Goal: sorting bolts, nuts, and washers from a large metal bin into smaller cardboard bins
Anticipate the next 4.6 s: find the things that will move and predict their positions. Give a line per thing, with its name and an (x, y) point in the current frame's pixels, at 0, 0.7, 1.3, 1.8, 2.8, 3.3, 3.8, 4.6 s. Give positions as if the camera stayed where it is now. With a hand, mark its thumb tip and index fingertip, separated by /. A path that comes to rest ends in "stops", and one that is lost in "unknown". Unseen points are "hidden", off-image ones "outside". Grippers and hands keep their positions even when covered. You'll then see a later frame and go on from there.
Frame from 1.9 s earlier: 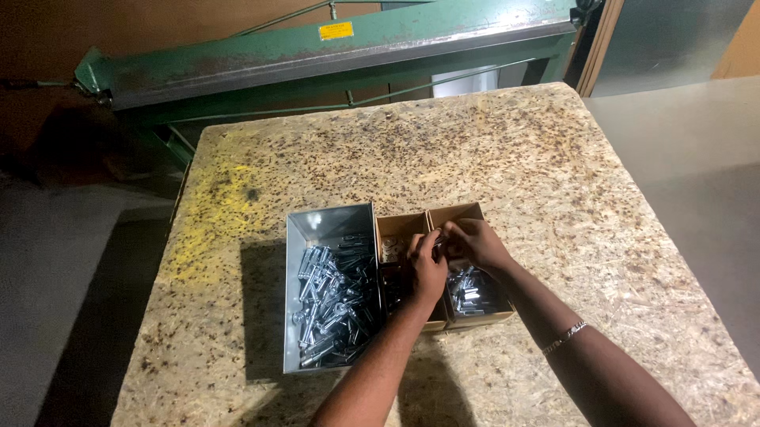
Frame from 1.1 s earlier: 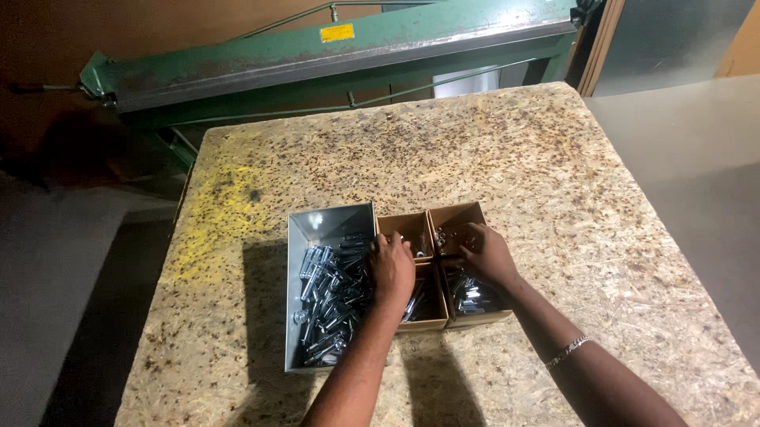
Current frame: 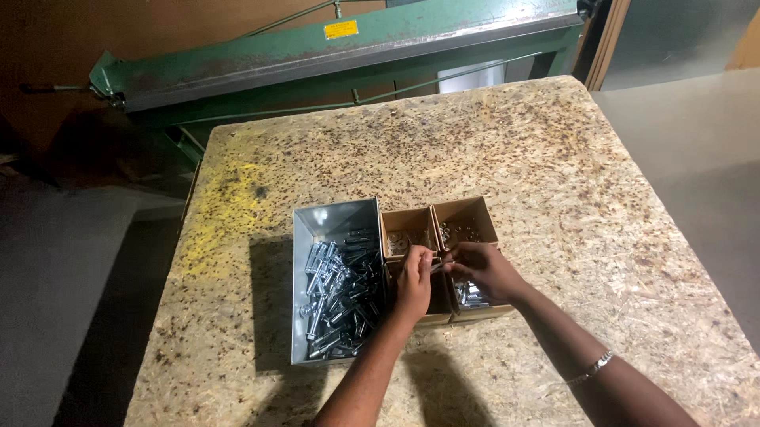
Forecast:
steel anchor bolt: hidden hidden hidden (404, 242) (434, 259) (431, 259) (430, 257) (442, 233)
left hand: (427, 253)/(432, 260) (362, 251)/(365, 240) (360, 258)/(362, 244) (403, 241)/(400, 234) (435, 265)/(441, 256) (430, 266)/(438, 257) (430, 264)/(437, 254) (438, 244)/(446, 231)
right hand: (447, 269)/(446, 269) (476, 289)/(472, 257) (481, 289)/(474, 258) (454, 263)/(455, 256) (443, 244)/(446, 249) (443, 247)/(445, 248) (442, 248)/(437, 240) (453, 215)/(452, 217)

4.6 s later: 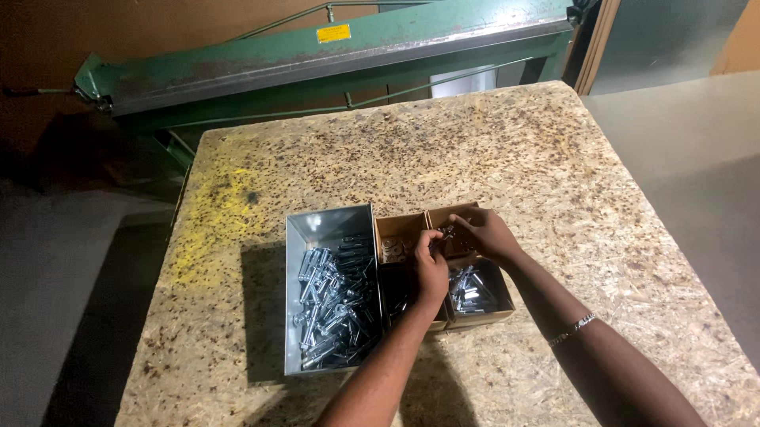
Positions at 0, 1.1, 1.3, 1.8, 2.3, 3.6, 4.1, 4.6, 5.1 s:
steel anchor bolt: (438, 240) (445, 239) (440, 242) (401, 250) (433, 260) hidden hidden hidden hidden
steel anchor bolt: hidden hidden hidden hidden hidden hidden (401, 243) (437, 257) (432, 252)
left hand: (435, 250)/(443, 238) (441, 247)/(450, 234) (438, 252)/(444, 236) (400, 251)/(393, 242) (424, 258)/(429, 252) (330, 252)/(331, 250) (400, 244)/(396, 229) (441, 262)/(439, 240) (433, 256)/(430, 239)
right hand: (450, 222)/(448, 223) (456, 219)/(455, 215) (444, 223)/(447, 225) (409, 227)/(410, 234) (436, 262)/(435, 267) (468, 266)/(472, 272) (445, 247)/(451, 249) (444, 245)/(448, 251) (443, 238)/(440, 240)

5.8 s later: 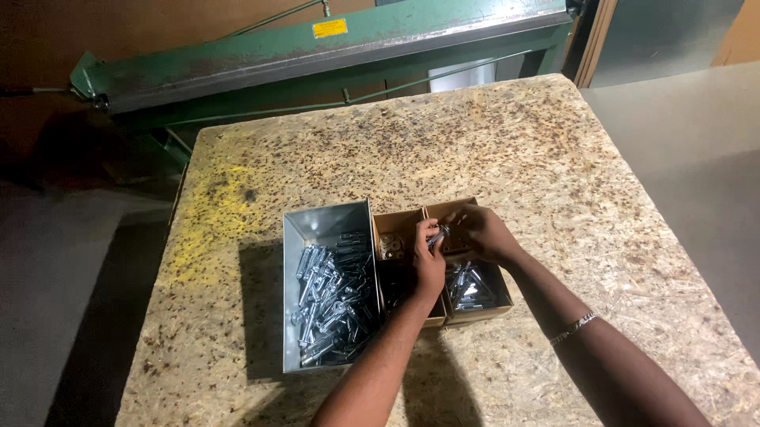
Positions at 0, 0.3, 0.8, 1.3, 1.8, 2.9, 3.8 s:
steel anchor bolt: (437, 236) (438, 235) (439, 237) (412, 251) (406, 254) hidden hidden
left hand: (440, 238)/(436, 222) (440, 239)/(438, 221) (440, 241)/(439, 222) (417, 250)/(409, 235) (399, 252)/(393, 235) (350, 267)/(354, 259) (357, 255)/(356, 235)
right hand: (448, 224)/(445, 221) (451, 220)/(448, 215) (447, 222)/(447, 221) (425, 229)/(430, 233) (408, 246)/(407, 247) (478, 286)/(473, 261) (452, 271)/(454, 258)

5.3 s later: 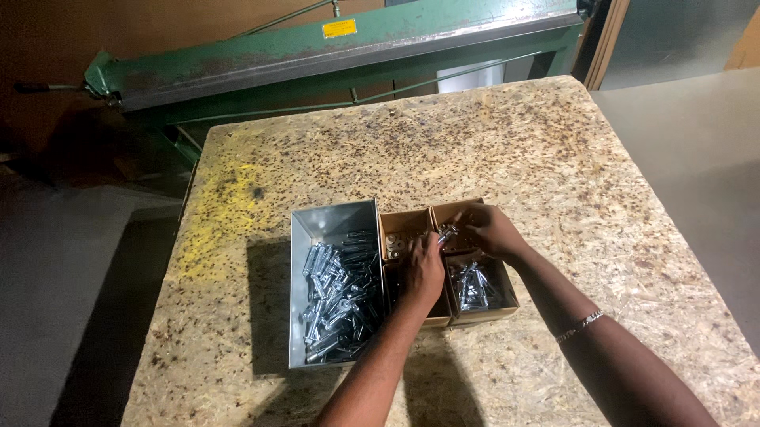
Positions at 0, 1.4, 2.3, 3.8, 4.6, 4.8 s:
steel anchor bolt: (444, 237) (407, 243) hidden hidden hidden hidden
left hand: (439, 245)/(437, 248) (406, 252)/(409, 258) (409, 274)/(404, 283) (420, 253)/(430, 241) (429, 255)/(436, 239) (431, 253)/(437, 238)
right hand: (453, 222)/(452, 222) (428, 223)/(431, 227) (475, 270)/(475, 263) (436, 233)/(440, 232) (451, 221)/(451, 224) (454, 222)/(452, 222)

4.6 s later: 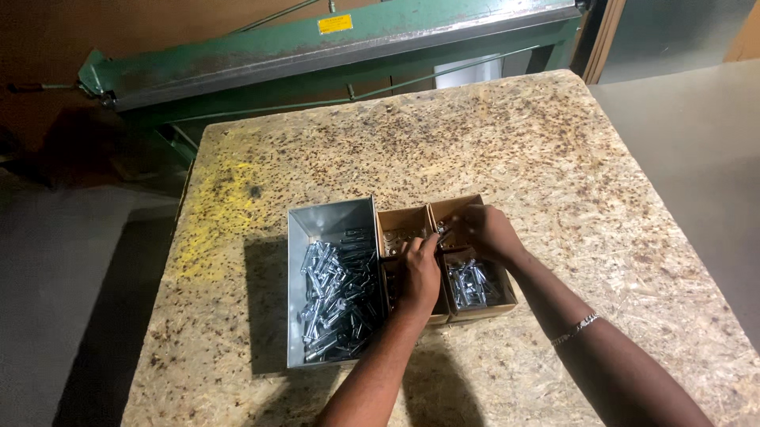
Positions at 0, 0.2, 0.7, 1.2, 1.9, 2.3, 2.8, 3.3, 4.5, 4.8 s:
steel anchor bolt: (443, 232) (443, 233) (445, 231) (445, 231) (408, 247) (416, 255) hidden hidden hidden hidden
left hand: (427, 253)/(434, 237) (429, 251)/(435, 236) (433, 248)/(438, 234) (432, 248)/(437, 234) (399, 264)/(404, 251) (416, 267)/(410, 242) (372, 266)/(374, 257) (315, 256)/(311, 255) (424, 251)/(426, 239) (428, 252)/(433, 240)
right hand: (449, 218)/(449, 222) (452, 220)/(451, 220) (454, 216)/(457, 214) (453, 222)/(449, 220) (417, 226)/(417, 223) (427, 231)/(425, 234) (463, 281)/(464, 266) (470, 289)/(462, 270) (442, 229)/(442, 228) (451, 222)/(449, 220)

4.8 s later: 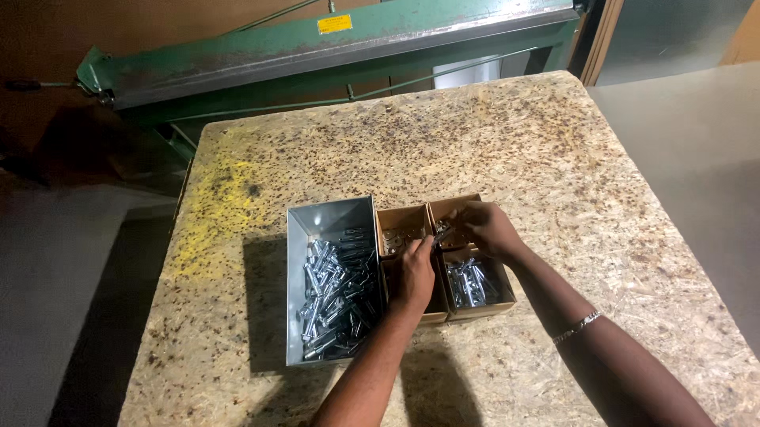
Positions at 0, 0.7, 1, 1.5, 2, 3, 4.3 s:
steel anchor bolt: (442, 236) (446, 231) (446, 231) (445, 230) (444, 230) (419, 282) hidden
left hand: (428, 250)/(432, 237) (430, 252)/(432, 237) (432, 251)/(433, 237) (431, 251)/(433, 235) (432, 248)/(435, 234) (413, 289)/(418, 278) (330, 269)/(328, 261)
right hand: (451, 220)/(449, 218) (451, 210)/(454, 221) (451, 214)/(449, 215) (453, 208)/(452, 207) (444, 216)/(451, 218) (464, 231)/(467, 227) (477, 278)/(472, 251)

